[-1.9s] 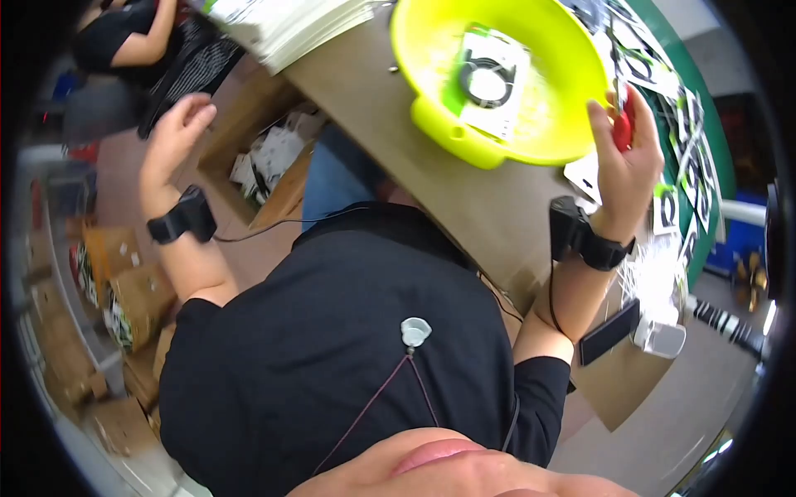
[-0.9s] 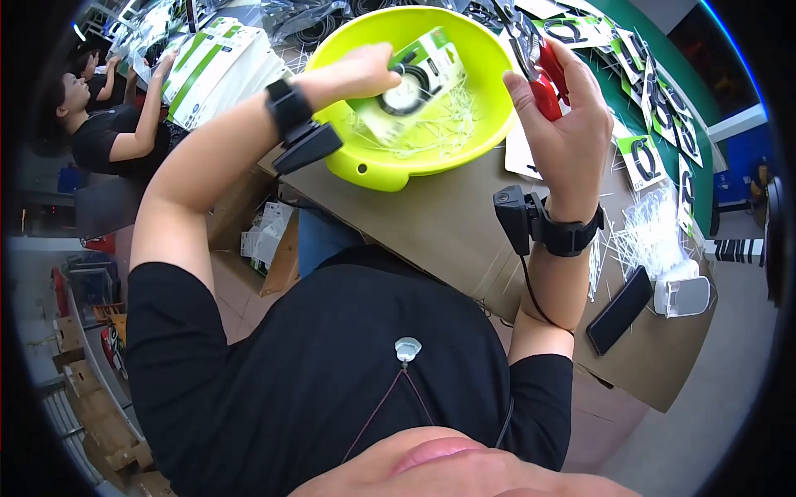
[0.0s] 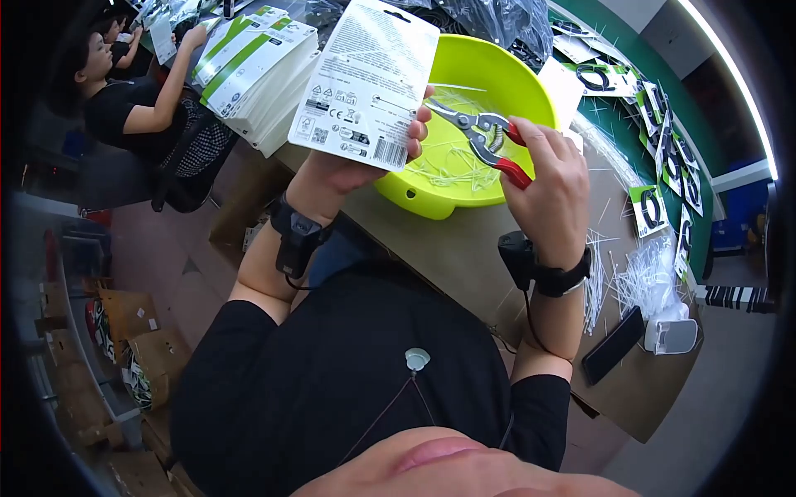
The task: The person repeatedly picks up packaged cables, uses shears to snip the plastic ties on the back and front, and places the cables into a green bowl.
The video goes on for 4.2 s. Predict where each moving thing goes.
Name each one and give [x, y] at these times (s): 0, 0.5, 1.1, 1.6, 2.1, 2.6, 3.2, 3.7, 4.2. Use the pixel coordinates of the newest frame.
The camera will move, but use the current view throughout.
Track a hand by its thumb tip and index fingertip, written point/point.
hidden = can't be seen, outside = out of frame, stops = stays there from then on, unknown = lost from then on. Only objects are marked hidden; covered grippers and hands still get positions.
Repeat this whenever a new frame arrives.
red-handled shears: [483, 134] [480, 133] [486, 126] [492, 134] [467, 145] [518, 128] [496, 133] [501, 120] hidden
black cable on green-white card: [366, 84] [378, 99] [417, 114] [439, 123] [394, 98] [434, 67] [437, 63] [454, 82] hidden
left hand: [359, 77]/[430, 92] [358, 92]/[432, 107] [395, 103]/[466, 126] [415, 111]/[481, 140] [388, 89]/[448, 91] [407, 57]/[427, 58] [417, 77]/[419, 60] [431, 76]/[449, 70] unknown
right hand: [512, 170]/[518, 121] [510, 166]/[515, 119] [519, 164]/[522, 112] [513, 173]/[517, 125] [510, 172]/[504, 122] [536, 159]/[540, 120] [529, 167]/[530, 121] [509, 154]/[525, 114] unknown

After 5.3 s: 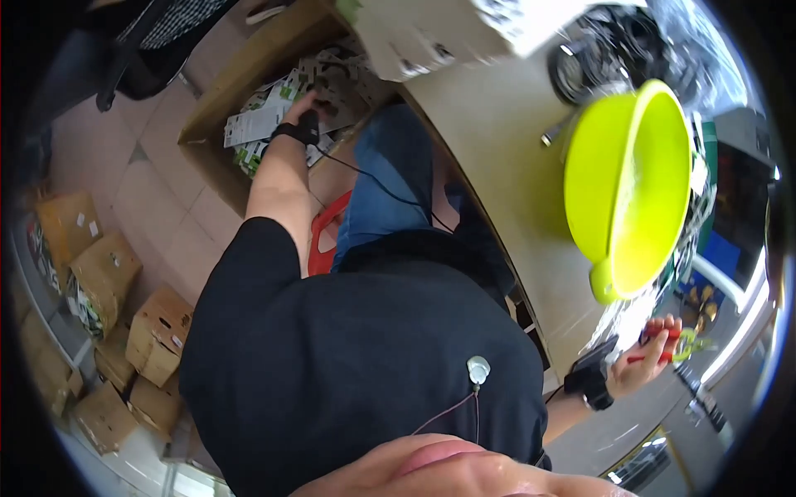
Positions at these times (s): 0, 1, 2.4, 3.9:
red-handled shears: [669, 344] hidden [694, 303] [730, 241]
black cable on green-white card: hidden [663, 281] [680, 315] [716, 191]
bunch of white cable cards: hidden [665, 271] [733, 203] [678, 239]
left hand: [302, 94]/[310, 102] [712, 218]/[718, 207] [733, 189]/[726, 170] [735, 186]/[707, 129]
right hand: [664, 335]/[674, 321] [686, 286]/[690, 286] [690, 312]/[698, 296] [735, 267]/[721, 228]

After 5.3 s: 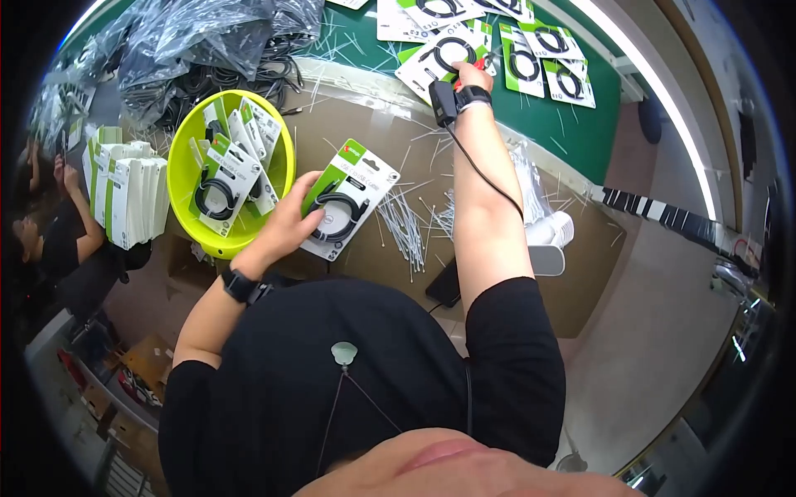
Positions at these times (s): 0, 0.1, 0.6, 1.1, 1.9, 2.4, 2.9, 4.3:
red-handled shears: [475, 66] [481, 70] [276, 132] [168, 255] [207, 236] [168, 228] [180, 240] [182, 239]
black cable on green-white card: [345, 199] [321, 192] [132, 205] [135, 212] [154, 213] [175, 213] [158, 201] [131, 204]
black cable on green-white card: [442, 62] [446, 63] [244, 153] stops
left hand: [320, 208]/[316, 176] [286, 206]/[285, 172] [135, 197]/[161, 175] [122, 219]/[151, 207] [141, 218]/[174, 217] [154, 214]/[188, 220] [148, 202]/[172, 197] [125, 226]/[120, 202]
right hand: [457, 67]/[469, 74] [459, 64]/[470, 70] [253, 141]/[268, 120] [181, 267]/[157, 234] [217, 259]/[205, 220] [195, 243]/[164, 213] [203, 253]/[175, 220] [202, 258]/[189, 230]

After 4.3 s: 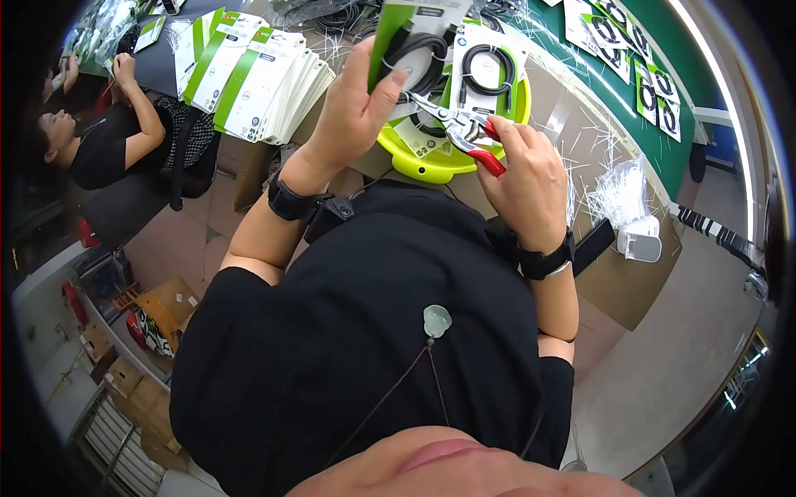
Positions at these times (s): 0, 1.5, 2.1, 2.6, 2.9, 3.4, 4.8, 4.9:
red-handled shears: [463, 128] [522, 94] [515, 114] [480, 136] [526, 153] [495, 139] [522, 112] [518, 114]
black cable on green-white card: [417, 52] [291, 161] [374, 120] stops
black cable on green-white card: [485, 77] [485, 77] [479, 85] [423, 61] [388, 79] [397, 102] [413, 123] [411, 120]
left hand: [399, 71]/[395, 41] [314, 157]/[319, 144] [374, 113]/[366, 96] [471, 100]/[487, 115] [433, 87]/[459, 114] [408, 92]/[450, 107] [427, 97]/[484, 131] [419, 93]/[476, 127]
right hand: [487, 158]/[494, 121] [501, 116]/[511, 97] [501, 132]/[520, 122] [481, 165]/[507, 138] [516, 186]/[549, 146] [513, 174]/[527, 136] [520, 151]/[537, 106] [520, 149]/[537, 102]

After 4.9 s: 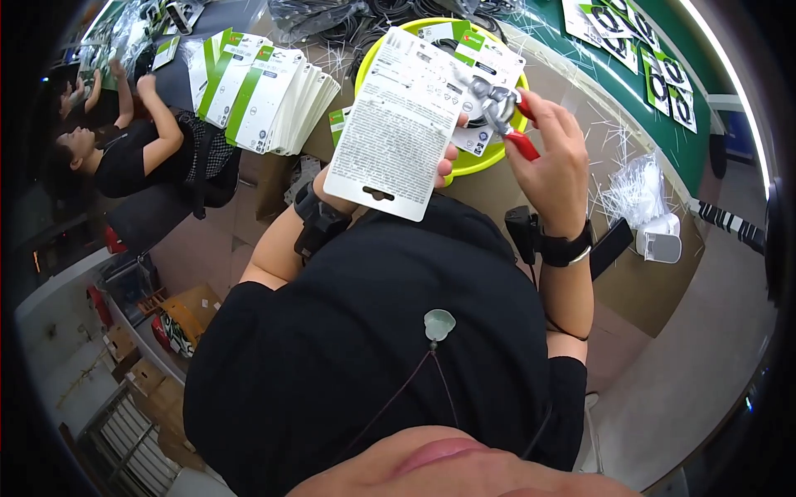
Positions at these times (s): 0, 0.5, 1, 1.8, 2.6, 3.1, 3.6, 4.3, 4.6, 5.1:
red-handled shears: [500, 108] [446, 126] [487, 110] [482, 108] [490, 118] [481, 106] [463, 84] [511, 90] [530, 97] [498, 120]
black cable on green-white card: [398, 124] [403, 135] [398, 128] [395, 129] [393, 97] [400, 79] [412, 111] [330, 138] stops
black cable on green-white card: [485, 77] [485, 77] [485, 77] [485, 77] [485, 77] [485, 77] [485, 77] [485, 77] [469, 89] [378, 77]
left hand: [393, 97]/[459, 126] [411, 115]/[462, 138] [396, 101]/[463, 129] [392, 104]/[458, 132] [382, 94]/[389, 80] [389, 105]/[384, 79] [398, 137]/[393, 113] [397, 122]/[380, 96] [443, 92]/[423, 74] [366, 74]/[426, 91]
right hand: [507, 145]/[518, 94] [486, 152]/[478, 101] [511, 139]/[519, 92] [508, 136]/[513, 90] [510, 147]/[520, 106] [490, 136]/[501, 100] [463, 105]/[472, 77] [499, 110]/[509, 94] [516, 111]/[525, 100] [501, 145]/[517, 109]

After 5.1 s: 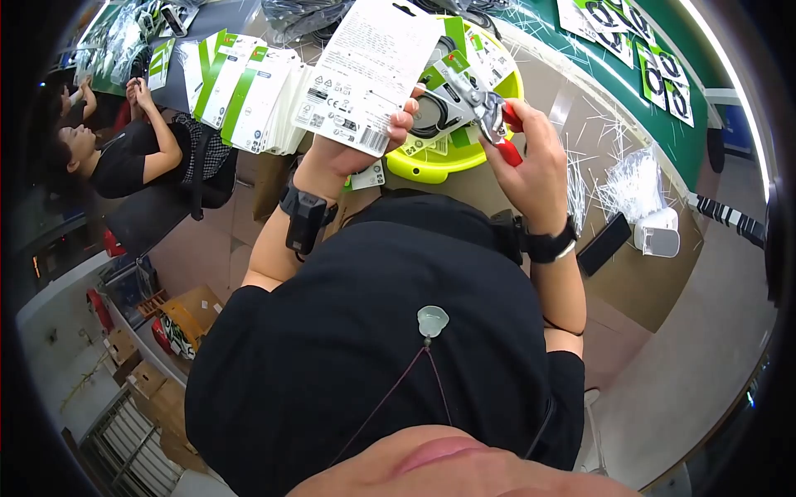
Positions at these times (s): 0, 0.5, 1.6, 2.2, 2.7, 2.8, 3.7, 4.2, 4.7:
red-handled shears: [490, 114] [466, 113] [440, 127] [447, 102] [512, 91] [508, 109] [438, 131] [452, 129] [432, 102]
black cable on green-white card: [369, 75] [373, 82] [384, 87] [402, 95] [413, 104] [399, 97] [378, 73] [396, 63] [363, 81]
left hand: [357, 72]/[418, 87] [360, 78]/[424, 90] [383, 79]/[430, 78] [392, 91]/[448, 104] [385, 89]/[416, 82] [379, 89]/[401, 76] [379, 90]/[375, 61] [387, 95]/[384, 62] [346, 74]/[346, 56]
right hand: [494, 139]/[509, 103] [493, 145]/[498, 105] [477, 158]/[469, 111] [481, 131]/[480, 79] [496, 128]/[505, 90] [506, 135]/[514, 95] [480, 152]/[473, 112] [485, 146]/[480, 114] [423, 108]/[431, 85]

